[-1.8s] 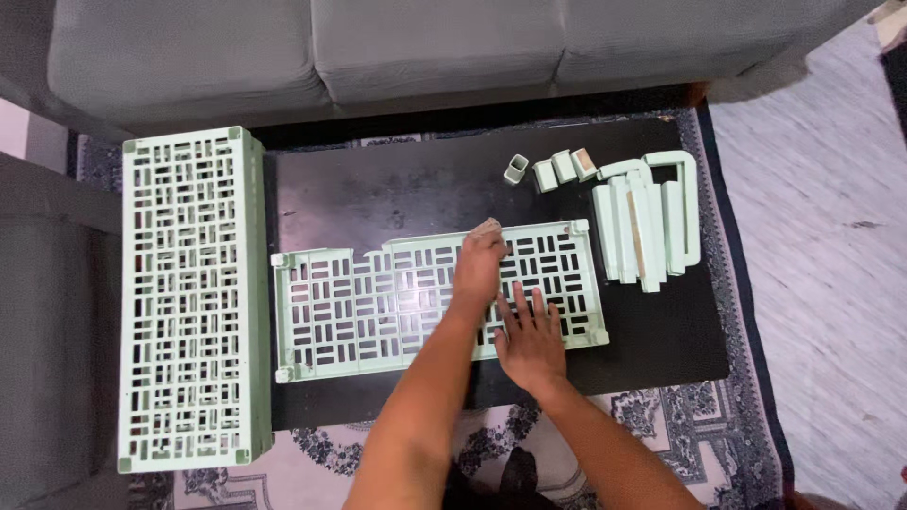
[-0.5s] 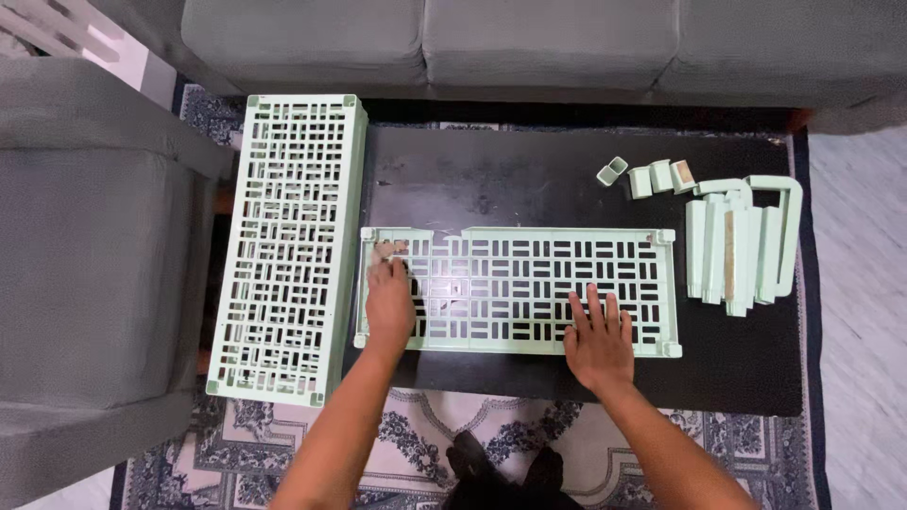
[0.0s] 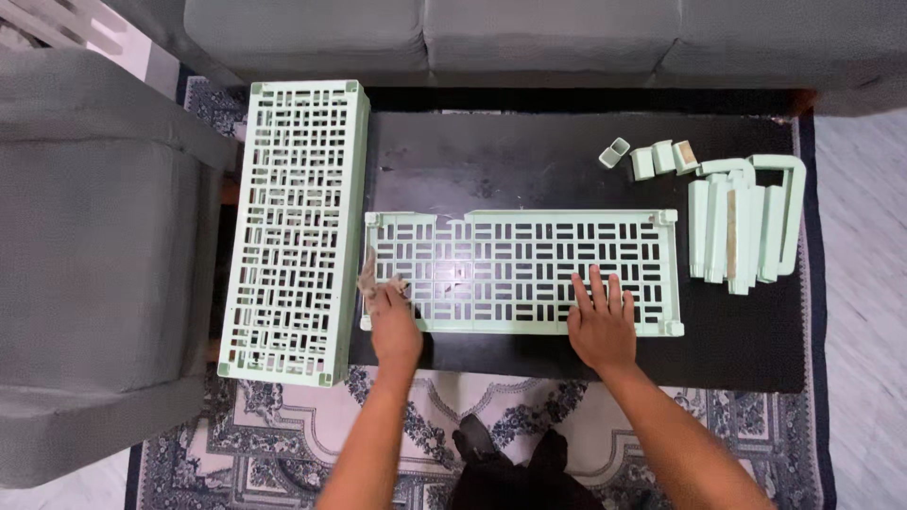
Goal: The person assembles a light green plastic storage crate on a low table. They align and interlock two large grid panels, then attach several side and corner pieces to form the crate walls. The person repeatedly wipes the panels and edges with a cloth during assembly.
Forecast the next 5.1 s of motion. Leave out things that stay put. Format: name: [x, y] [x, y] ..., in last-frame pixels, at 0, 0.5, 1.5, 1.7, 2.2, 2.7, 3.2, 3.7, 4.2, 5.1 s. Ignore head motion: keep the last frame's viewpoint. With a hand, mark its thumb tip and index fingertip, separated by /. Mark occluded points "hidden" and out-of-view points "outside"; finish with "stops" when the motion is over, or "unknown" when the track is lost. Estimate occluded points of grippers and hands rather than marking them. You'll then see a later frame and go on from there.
beige cloth: [377, 282] [431, 294] [540, 314] [543, 316] [589, 308] [563, 256] [654, 213] [540, 213] [589, 212] [666, 238]
left hand: [399, 305]/[389, 285] [433, 306]/[434, 285] [545, 333]/[556, 307] [502, 324]/[514, 282] [495, 307]/[469, 270] stops
right hand: [576, 309]/[577, 276] [575, 310]/[577, 275] [576, 307]/[579, 273] [577, 306]/[579, 272] [588, 294]/[584, 302] [546, 261]/[541, 257] [654, 225]/[657, 215] [532, 225]/[526, 211] [591, 220]/[576, 215] [672, 262]/[672, 250]

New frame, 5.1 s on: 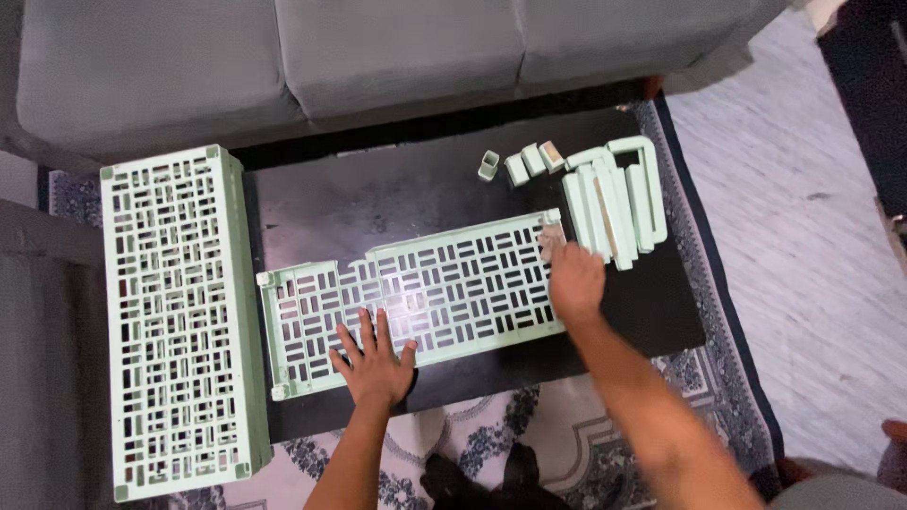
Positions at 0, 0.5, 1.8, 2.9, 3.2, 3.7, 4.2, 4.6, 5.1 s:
beige cloth: [551, 242] [472, 285] [500, 333] [276, 296] [285, 368] [298, 356] [274, 300] [283, 286] [418, 283]
left hand: [411, 342]/[380, 310] [410, 343]/[379, 310] [408, 344]/[377, 312] [387, 388]/[368, 350] [387, 379]/[363, 339] [382, 374]/[365, 343] [386, 376]/[356, 346] stops
right hand: [563, 262]/[561, 252] [479, 291]/[471, 286] [507, 337]/[493, 332] [287, 312]/[274, 301] [311, 375]/[283, 378] [302, 375]/[307, 372] [286, 308]/[286, 297] [306, 293]/[290, 280] [438, 288]/[431, 287]

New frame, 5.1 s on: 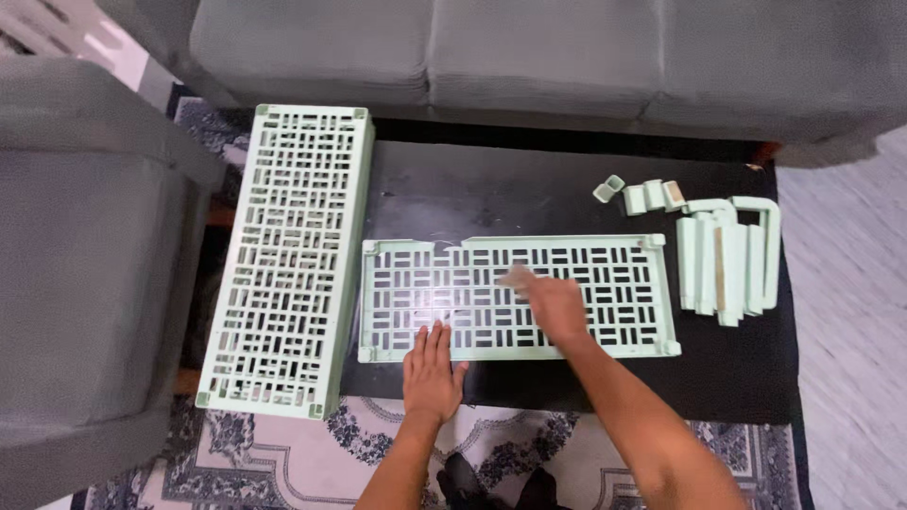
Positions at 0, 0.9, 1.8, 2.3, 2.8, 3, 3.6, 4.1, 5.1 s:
light green grid panel with chipped rim: [519, 297] [519, 297] [519, 297] [519, 297] [550, 305] [540, 302] [520, 305] [553, 307] [613, 307]
beige cloth: [516, 278] [547, 250] [650, 307] [599, 337] [635, 326] [644, 290] [668, 242] [608, 265] [551, 241]
left hand: [463, 361]/[443, 326] [464, 362]/[446, 327] [461, 362]/[444, 327] [468, 361]/[455, 344] [480, 342]/[463, 325] [468, 309]/[451, 286] [353, 281]/[341, 258] [397, 312]/[387, 283] [470, 302]/[449, 264]
right hand: [532, 287]/[523, 285] [566, 261]/[559, 250] [647, 328]/[648, 321] [595, 379]/[599, 361] [644, 362]/[655, 343] [662, 341]/[669, 312] [676, 298]/[681, 261] [600, 303]/[583, 262] [541, 319]/[527, 284]

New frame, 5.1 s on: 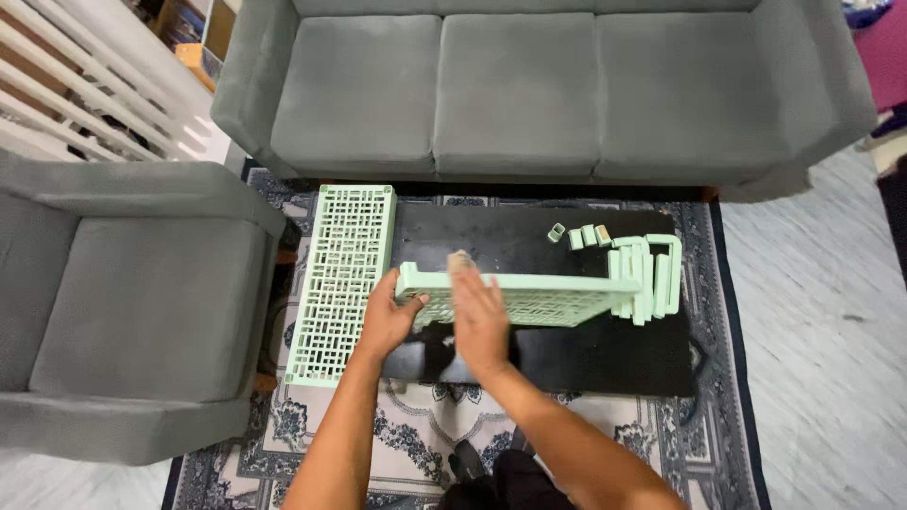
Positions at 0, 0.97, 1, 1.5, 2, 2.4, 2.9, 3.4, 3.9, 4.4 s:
light green grid panel with chipped rim: [513, 302] [497, 293] [497, 293] [498, 296] [504, 299] [485, 298] [487, 301] [489, 303] [495, 305] [512, 299]
beige cloth: [461, 264] [387, 260] [387, 260] [398, 270] [397, 283] [539, 283] [443, 273] [615, 301] [629, 308] [531, 271]
left hand: [427, 296]/[416, 278] [406, 291]/[408, 274] [406, 292]/[408, 276] [410, 297]/[406, 277] [406, 299]/[402, 275] [399, 299]/[389, 279] [387, 279]/[386, 285] [386, 274]/[387, 279] [383, 274]/[382, 278] [433, 285]/[417, 269]
right hand: [457, 301]/[450, 284] [399, 275]/[394, 249] [398, 273]/[393, 249] [411, 250]/[407, 248] [413, 297]/[402, 269] [551, 294]/[548, 271] [453, 297]/[437, 275] [630, 313]/[624, 291] [635, 309]/[638, 287] [531, 289]/[528, 269]

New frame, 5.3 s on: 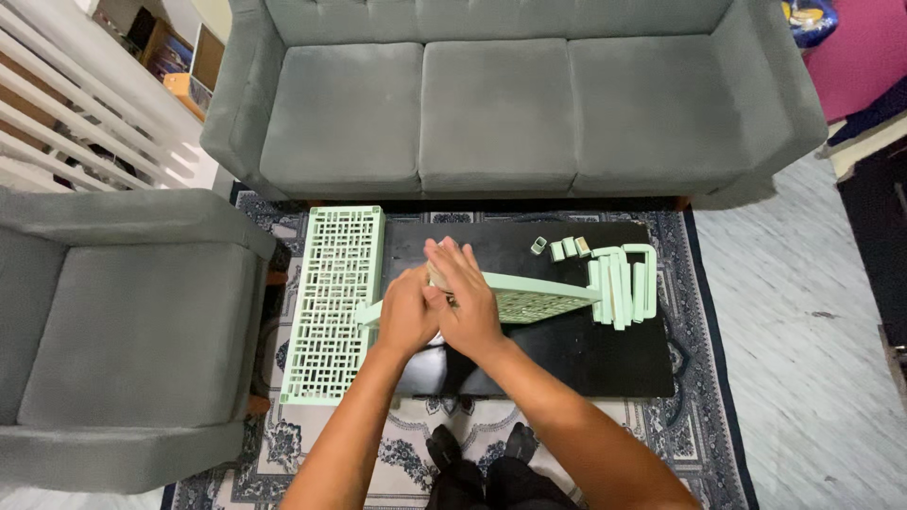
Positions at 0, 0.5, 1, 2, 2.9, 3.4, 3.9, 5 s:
light green grid panel with chipped rim: [489, 299] [481, 297] [476, 298] [472, 280] [458, 288] [468, 280] [464, 277] [462, 284]
beige cloth: [438, 276] [454, 297] [433, 248] [428, 265] [509, 231] [380, 276] [407, 269] [530, 225]
left hand: [448, 287]/[445, 277] [447, 298]/[439, 283] [459, 302]/[450, 276] [429, 294]/[414, 277] [430, 297]/[410, 278] [423, 297]/[418, 279] [430, 297]/[420, 281] [430, 301]/[408, 284]
right hand: [428, 286]/[430, 251] [444, 243]/[425, 221] [454, 238]/[445, 241] [425, 287]/[412, 263] [510, 259]/[495, 242] [391, 321]/[361, 305] [432, 302]/[402, 288] [514, 251]/[512, 231]

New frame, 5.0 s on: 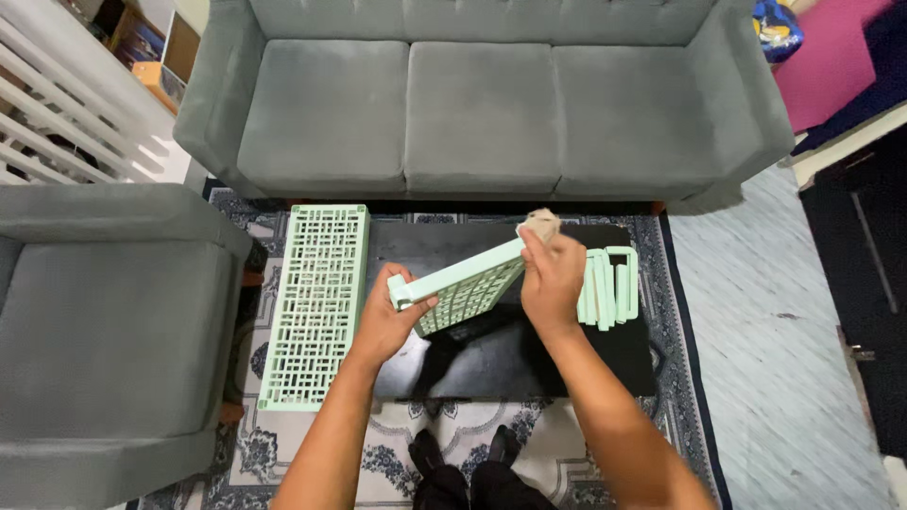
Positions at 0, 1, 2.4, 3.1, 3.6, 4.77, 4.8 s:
beige cloth: [540, 227] [510, 253] [433, 264] [543, 244] [517, 229] [389, 268] [390, 269]
right hand: [523, 252]/[523, 232] [545, 227]/[529, 220] [440, 291]/[431, 283] [561, 231]/[552, 218] [543, 241]/[526, 220] [397, 319]/[376, 293] [402, 318]/[381, 292]

